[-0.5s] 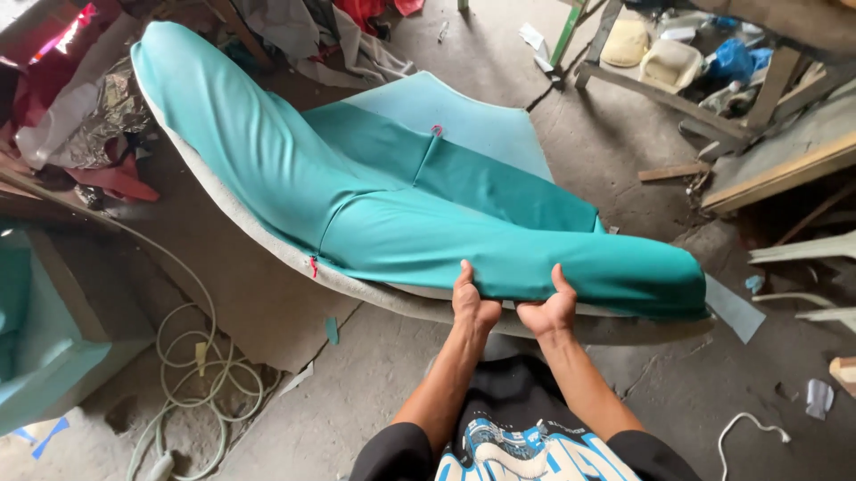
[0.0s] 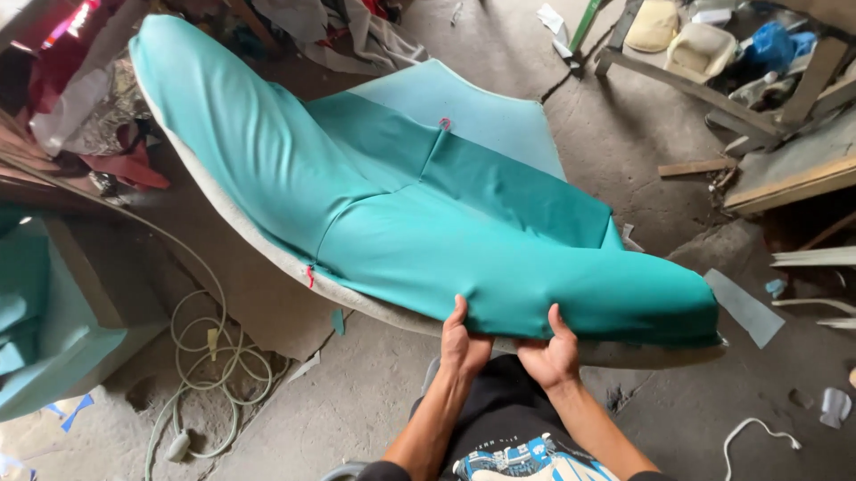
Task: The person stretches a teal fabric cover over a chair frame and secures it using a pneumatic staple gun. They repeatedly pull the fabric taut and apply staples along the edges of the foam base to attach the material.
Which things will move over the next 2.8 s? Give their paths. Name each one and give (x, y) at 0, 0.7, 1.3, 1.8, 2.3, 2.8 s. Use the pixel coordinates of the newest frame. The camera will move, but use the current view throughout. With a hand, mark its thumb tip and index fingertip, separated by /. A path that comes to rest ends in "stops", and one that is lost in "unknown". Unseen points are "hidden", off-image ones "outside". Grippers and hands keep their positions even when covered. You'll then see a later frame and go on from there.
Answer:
teal fabric cover: (397, 203) (389, 198) (397, 184) (386, 197) (381, 196) (393, 195)
left hand: (461, 290)/(475, 285) (468, 304)/(476, 297) (473, 261)/(485, 254) (490, 281)/(500, 268) (474, 292)/(474, 283) (509, 311)/(508, 331)
right hand: (554, 295)/(530, 289) (519, 213)/(520, 210) (496, 231)/(493, 232) (451, 218)/(448, 218) (456, 240)/(446, 223) (531, 227)/(530, 224)

